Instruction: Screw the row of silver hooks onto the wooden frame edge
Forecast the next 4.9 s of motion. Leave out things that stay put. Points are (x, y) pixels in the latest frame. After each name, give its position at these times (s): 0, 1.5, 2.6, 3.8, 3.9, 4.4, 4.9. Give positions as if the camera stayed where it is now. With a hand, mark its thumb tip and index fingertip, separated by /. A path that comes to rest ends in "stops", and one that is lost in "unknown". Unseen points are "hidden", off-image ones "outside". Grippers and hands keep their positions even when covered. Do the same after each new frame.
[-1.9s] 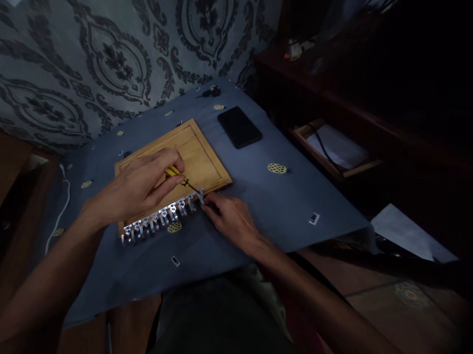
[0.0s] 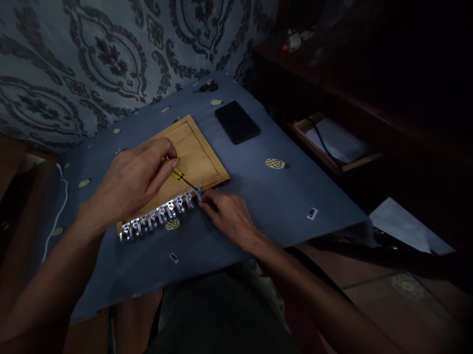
yellow-handled screwdriver: (178, 173) (178, 178) (187, 182) (185, 181) (185, 180) (184, 180) (191, 183)
left hand: (177, 161)/(173, 165) (178, 175)/(179, 179) (193, 138)/(196, 160) (167, 114)/(193, 154) (164, 112)/(193, 160) (171, 114)/(192, 150) (190, 125)/(199, 154)

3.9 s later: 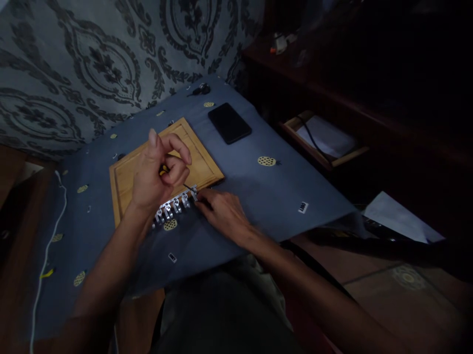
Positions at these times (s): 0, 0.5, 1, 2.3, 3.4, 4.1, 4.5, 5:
yellow-handled screwdriver: (176, 179) (175, 179) (182, 182) (178, 188) hidden (173, 193) stops
left hand: (152, 117)/(184, 160) (159, 119)/(181, 151) (177, 129)/(188, 154) (189, 127)/(198, 157) (180, 134)/(194, 160) (185, 133)/(198, 160) stops
right hand: (199, 203)/(195, 203) (199, 203)/(194, 203) (199, 203)/(195, 203) (198, 204)/(196, 200) (191, 209)/(194, 211) (190, 209)/(193, 210) (197, 203)/(201, 199) (201, 204)/(199, 202)

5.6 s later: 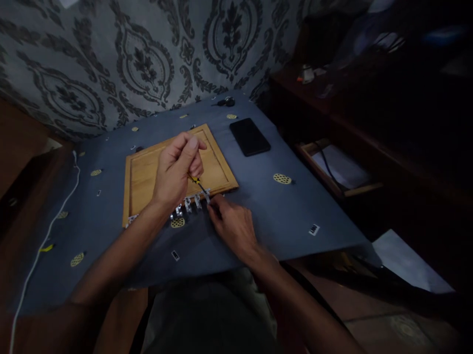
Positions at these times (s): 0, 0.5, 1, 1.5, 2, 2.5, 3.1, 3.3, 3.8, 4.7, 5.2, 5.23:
yellow-handled screwdriver: (195, 180) (207, 173) (213, 170) (203, 174) (200, 176) (199, 174) (200, 176) (199, 179) (198, 177) stops
left hand: (207, 132)/(204, 152) (214, 128)/(213, 154) (218, 140)/(214, 161) (202, 178)/(205, 172) (206, 182)/(198, 180) (206, 183)/(194, 181) (208, 183)/(194, 181) (207, 188)/(185, 182) (198, 182)/(193, 182) (209, 175)/(189, 174) (198, 173)/(196, 170) (197, 173)/(197, 170)

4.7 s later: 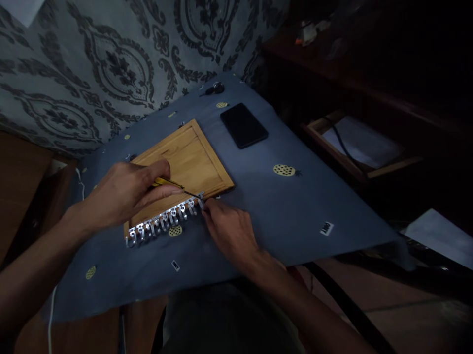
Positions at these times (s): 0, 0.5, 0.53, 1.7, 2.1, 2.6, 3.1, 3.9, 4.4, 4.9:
left hand: (181, 188)/(166, 187) (173, 186)/(175, 180) (173, 185)/(175, 180) (176, 141)/(179, 152) (185, 143)/(185, 148) (166, 130)/(187, 159) (151, 124)/(179, 159) (168, 126)/(185, 167) (160, 122)/(189, 172) (174, 127)/(191, 161)

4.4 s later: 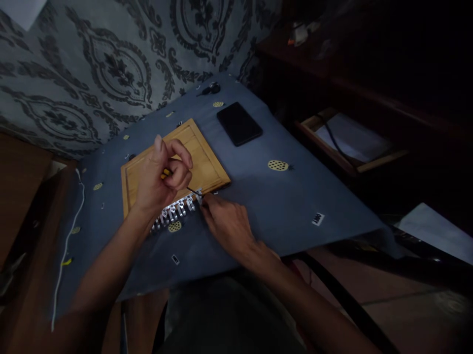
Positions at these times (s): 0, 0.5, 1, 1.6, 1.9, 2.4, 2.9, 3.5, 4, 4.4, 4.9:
yellow-handled screwdriver: (180, 183) (181, 184) (181, 184) (172, 180) (170, 182) (177, 181) (179, 182) (174, 185) (175, 173) (181, 173) (177, 177)
left hand: (158, 120)/(186, 166) (171, 124)/(188, 157) (175, 129)/(184, 154) (151, 124)/(169, 156) (134, 119)/(158, 152) (151, 125)/(172, 154) (169, 136)/(181, 158) (168, 133)/(177, 148) (169, 140)/(190, 166) (181, 137)/(189, 163) (154, 124)/(167, 152)

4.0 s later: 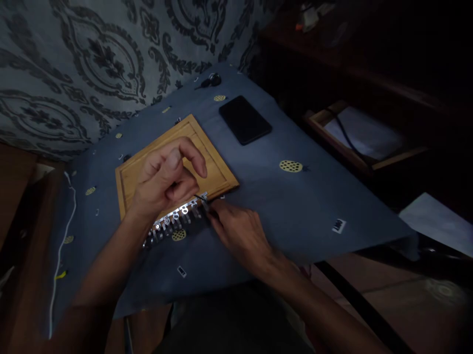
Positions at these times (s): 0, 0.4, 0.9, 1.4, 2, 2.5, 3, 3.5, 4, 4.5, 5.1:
yellow-handled screwdriver: (188, 191) (194, 189) (188, 192) (189, 192) (190, 193) (198, 191) (206, 185) (199, 189) (186, 188) (188, 191) (189, 194)
left hand: (179, 149)/(205, 179) (194, 143)/(202, 174) (156, 127)/(173, 162) (160, 132)/(179, 162) (176, 139)/(185, 160) (175, 131)/(201, 168) (201, 141)/(208, 179) (169, 125)/(184, 168) (146, 122)/(173, 154) (153, 130)/(171, 161) (168, 138)/(179, 164)

